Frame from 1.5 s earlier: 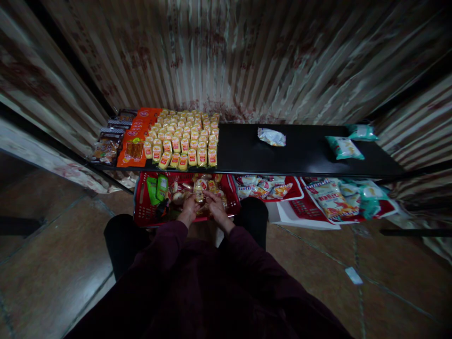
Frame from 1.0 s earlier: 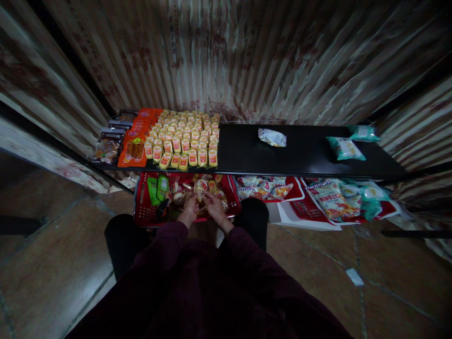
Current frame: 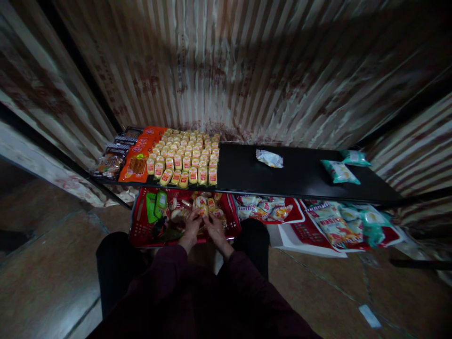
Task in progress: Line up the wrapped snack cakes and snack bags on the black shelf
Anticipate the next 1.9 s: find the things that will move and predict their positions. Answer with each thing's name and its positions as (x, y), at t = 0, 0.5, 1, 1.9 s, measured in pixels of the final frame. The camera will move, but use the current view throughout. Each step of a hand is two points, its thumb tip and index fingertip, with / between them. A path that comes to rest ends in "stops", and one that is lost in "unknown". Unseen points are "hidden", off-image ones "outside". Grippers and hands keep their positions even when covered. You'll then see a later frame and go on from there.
yellow wrapped snack cake: (203, 208) (206, 208) (219, 196) (232, 162)
left hand: (204, 217)/(201, 210) (207, 216)/(204, 208) (219, 205)/(217, 197) (232, 166)/(232, 162)
right hand: (204, 215)/(202, 214) (210, 213)/(207, 208) (223, 203)/(223, 194) (234, 167)/(235, 163)

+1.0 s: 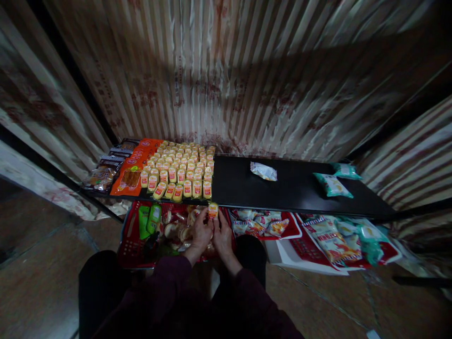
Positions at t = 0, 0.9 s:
yellow wrapped snack cake: (213, 211) (226, 175)
left hand: (212, 220)/(211, 212) (226, 179)/(226, 175)
right hand: (216, 218)/(217, 209) (228, 180)/(229, 176)

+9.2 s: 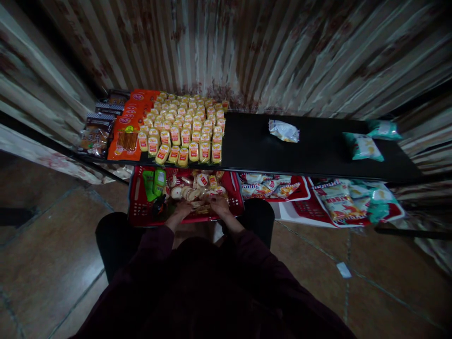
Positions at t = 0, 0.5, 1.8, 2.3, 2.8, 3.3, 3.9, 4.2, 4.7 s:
left hand: (192, 208)/(194, 208) (195, 207)/(195, 205) (192, 200)/(191, 195) (191, 200)/(191, 197) unknown
right hand: (211, 201)/(208, 201) (204, 206)/(200, 203) (209, 195)/(206, 197) (206, 198)/(204, 201) (203, 202)/(201, 202) stops

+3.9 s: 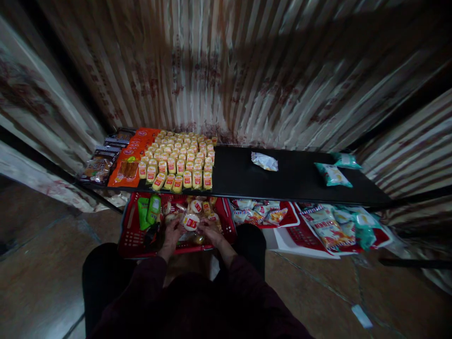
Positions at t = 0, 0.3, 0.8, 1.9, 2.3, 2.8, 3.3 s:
right hand: (196, 225)/(200, 226) (196, 225)/(199, 226) (194, 227)/(194, 230) (194, 228)/(193, 228) (195, 228)/(194, 230) (194, 228)/(192, 230) (190, 234)/(190, 227)

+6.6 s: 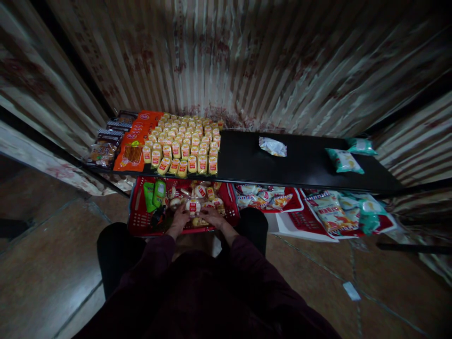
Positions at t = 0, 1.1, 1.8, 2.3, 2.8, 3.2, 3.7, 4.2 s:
yellow wrapped snack cake: hidden (200, 207) (200, 204) (199, 205) (200, 207) (200, 207) (206, 203) (216, 196)
left hand: (192, 211)/(188, 204) (195, 209)/(192, 200) (196, 207)/(193, 201) (195, 210)/(193, 201) (195, 211)/(192, 200) (197, 206)/(194, 202) (203, 203)/(200, 199) (214, 200)/(211, 191)
right hand: (196, 214)/(197, 214) (209, 203)/(207, 202) (204, 207)/(203, 203) (206, 211)/(207, 199) (207, 210)/(206, 204) (206, 211)/(206, 207) (210, 207)/(212, 207) (221, 201)/(222, 202)

